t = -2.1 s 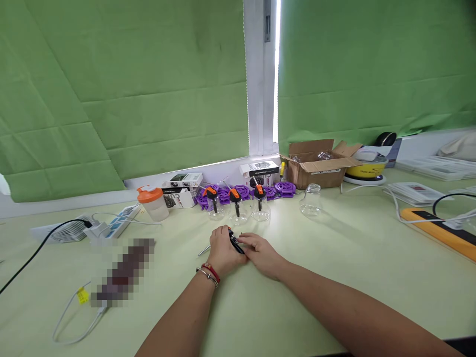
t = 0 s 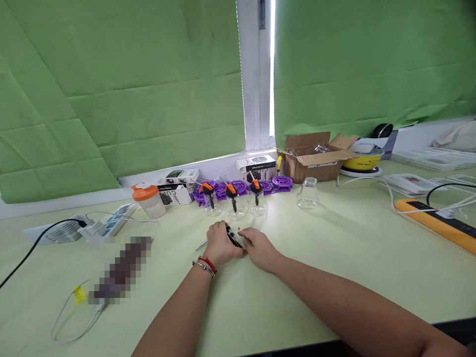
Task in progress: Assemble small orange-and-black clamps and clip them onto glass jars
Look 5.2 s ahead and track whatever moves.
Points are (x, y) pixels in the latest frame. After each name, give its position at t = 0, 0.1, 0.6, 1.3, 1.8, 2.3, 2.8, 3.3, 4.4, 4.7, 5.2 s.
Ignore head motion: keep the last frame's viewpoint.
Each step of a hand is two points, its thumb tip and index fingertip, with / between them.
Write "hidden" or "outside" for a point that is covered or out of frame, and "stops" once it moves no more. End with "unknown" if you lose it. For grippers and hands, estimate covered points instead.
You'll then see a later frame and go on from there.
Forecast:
black pump head with metal spout: (228, 231) (227, 231) (209, 229) (219, 227) (204, 231) (196, 234) stops
black pump tube: (237, 243) (236, 243) (216, 243) (232, 238) (246, 234) (256, 228) (258, 227) (266, 227) (257, 233) stops
left hand: (242, 250)/(231, 231) (243, 253)/(229, 229) (224, 253)/(211, 223) (234, 243)/(220, 217) (208, 232)/(204, 224) (229, 236)/(226, 226) (251, 244)/(257, 238) (249, 242)/(255, 239) (249, 241)/(254, 236) (248, 242)/(252, 235) (252, 243)/(257, 238)
right hand: (246, 241)/(234, 236) (248, 241)/(237, 235) (244, 254)/(231, 247) (239, 243)/(243, 255) (251, 237)/(252, 243) (259, 223)/(261, 229) (260, 222)/(269, 229) (268, 222)/(271, 226) (255, 225)/(255, 222) stops

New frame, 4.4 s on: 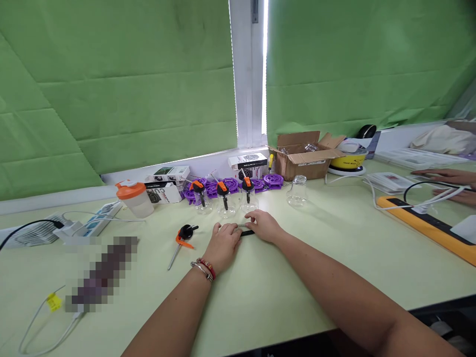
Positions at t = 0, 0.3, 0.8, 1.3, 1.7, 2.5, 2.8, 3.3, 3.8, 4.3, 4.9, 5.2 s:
black pump head with metal spout: (187, 231) (187, 231) (187, 231) (187, 231) (187, 231) (187, 231) (187, 231) (187, 231) (184, 231) (206, 234) (226, 239) (228, 247)
orange lever: (183, 242) (183, 242) (183, 242) (183, 242) (183, 242) (183, 242) (183, 242) (183, 242) (188, 247) (197, 236) (215, 243) (216, 246)
small metal spring: (242, 226) (243, 224) (243, 223) (241, 223) (244, 212) (246, 223) stops
small metal piston rod: hidden hidden hidden hidden hidden hidden hidden hidden hidden hidden (231, 248) (233, 236)
left hand: (240, 239)/(245, 234) (239, 240)/(243, 233) (242, 241)/(248, 236) (243, 241)/(248, 235) (242, 240)/(248, 236) (244, 240)/(250, 235) (244, 240)/(250, 236) (242, 241)/(249, 235) (191, 231)/(181, 234) (204, 239)/(206, 232) (226, 247)/(231, 229) (226, 255)/(235, 233)
right hand: (246, 223)/(246, 220) (249, 224)/(247, 224) (247, 224)/(245, 224) (246, 225)/(244, 226) (248, 217)/(246, 218) (253, 224)/(251, 230) (251, 223)/(250, 230) (250, 223)/(249, 228) (253, 213)/(256, 222) (234, 230)/(230, 230) (230, 252)/(225, 229) (234, 234)/(231, 242)

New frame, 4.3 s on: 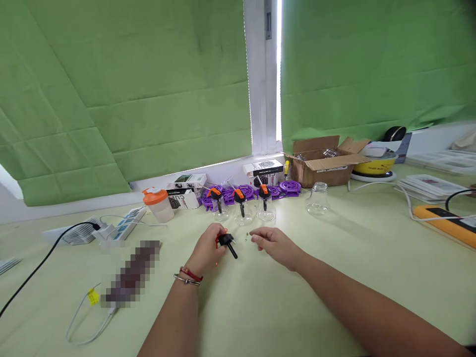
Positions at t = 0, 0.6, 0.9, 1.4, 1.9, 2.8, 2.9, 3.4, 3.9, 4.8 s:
black pump head with metal spout: (225, 240) (246, 246) (249, 254) (226, 246) (214, 233) (244, 212) (241, 215) (221, 247) (184, 248) (183, 245)
orange lever: (218, 241) (237, 249) (239, 252) (208, 267) (210, 259) (210, 229) (214, 227) (218, 228) stops
small metal piston rod: hidden (251, 255) (253, 242) (242, 241) (239, 240) (232, 237) (232, 237) (232, 237) (232, 237) hidden
black pump head with orange lever: (264, 191) (264, 191) (264, 191) (264, 191) (264, 191) (264, 191) (264, 191) (264, 191) (264, 191) (219, 225)
clear glass jar: (266, 211) (266, 211) (266, 211) (266, 211) (266, 211) (266, 211) (266, 211) (266, 211) (264, 210) (243, 243)
black pump tube: (265, 205) (265, 205) (265, 205) (265, 205) (265, 205) (265, 205) (265, 205) (265, 205) (265, 205) (236, 236)
left hand: (223, 245)/(226, 238) (246, 253)/(250, 236) (247, 262)/(254, 240) (226, 254)/(228, 232) (222, 237)/(218, 232) (213, 231)/(213, 233) (216, 230)/(216, 233) (228, 233)/(225, 223) (187, 236)/(188, 238) (230, 231)/(214, 212)
right hand: (253, 237)/(249, 237) (251, 259)/(245, 235) (255, 241)/(250, 249) (249, 238)/(248, 242) (235, 241)/(232, 247) (247, 216)/(248, 218) (245, 219)/(245, 221) (229, 247)/(227, 249) (268, 206)/(275, 196) (241, 259)/(247, 230)

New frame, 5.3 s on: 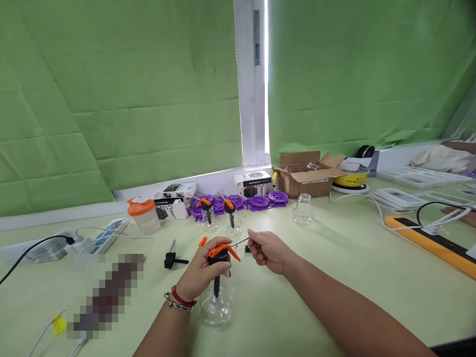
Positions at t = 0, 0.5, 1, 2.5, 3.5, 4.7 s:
black pump head with orange lever: (219, 256) (211, 249) (211, 248) (190, 241) (205, 246) (210, 248)
clear glass jar: (217, 302) (216, 300) (214, 297) (198, 276) (241, 251) (243, 249)
black pump tube: (216, 286) (213, 282) (212, 281) (197, 266) (229, 248) (234, 248)
left hand: (229, 263)/(231, 243) (219, 251)/(224, 238) (218, 250)/(224, 240) (189, 235)/(198, 231) (208, 232)/(213, 245) (210, 235)/(214, 247)
right hand: (247, 229)/(251, 245) (246, 228)/(247, 240) (243, 231)/(245, 237) (241, 241)/(235, 242) (244, 276)/(241, 229) (249, 257)/(244, 223)

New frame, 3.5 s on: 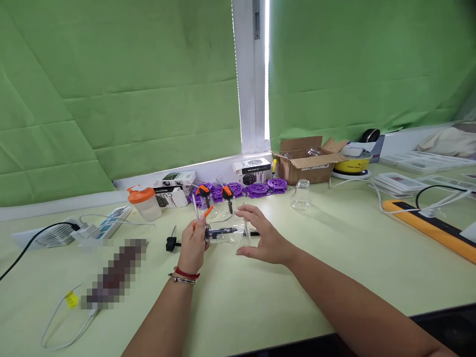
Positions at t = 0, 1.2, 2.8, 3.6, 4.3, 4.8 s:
black pump head with orange lever: (202, 230) (207, 232) (191, 230) (213, 223) (219, 219) (223, 226)
clear glass jar: (235, 233) (239, 231) (273, 203) stops
black pump tube: (225, 231) (230, 231) (210, 225) (233, 230) (234, 238) (233, 245)
left hand: (204, 217)/(210, 229) (207, 220)/(211, 231) (189, 216)/(192, 229) (227, 231)/(208, 214) (245, 251)/(217, 210) (240, 255)/(226, 220)
right hand: (239, 256)/(236, 213) (243, 239)/(240, 208) unknown

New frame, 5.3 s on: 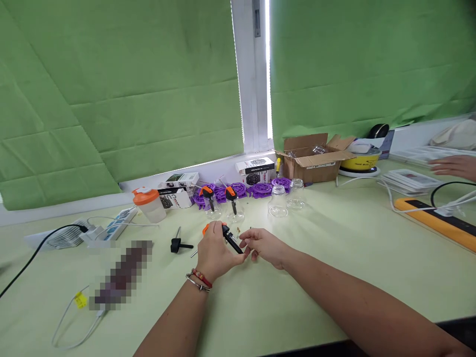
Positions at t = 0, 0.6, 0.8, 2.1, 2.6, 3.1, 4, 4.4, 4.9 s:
black pump head with orange lever: (225, 231) (228, 235) (229, 235) (227, 235) (193, 219) (196, 220) (221, 236) (221, 248) (216, 246)
black pump tube: (235, 245) (237, 249) (237, 249) (237, 250) (204, 229) (207, 229) (254, 241) (260, 245) (262, 242)
left hand: (245, 251)/(228, 229) (242, 255)/(231, 234) (242, 256)/(231, 236) (245, 260)/(230, 237) (212, 231)/(195, 211) (214, 231)/(197, 209) (232, 238)/(229, 229) (235, 252)/(228, 249) (254, 251)/(253, 250)
right hand: (243, 242)/(240, 240) (242, 249)/(232, 243) (244, 250)/(233, 249) (248, 244)/(241, 245) (240, 255)/(232, 249) (244, 257)/(239, 252) (256, 249)/(261, 254) (264, 240)/(267, 244) (263, 235)/(269, 243)

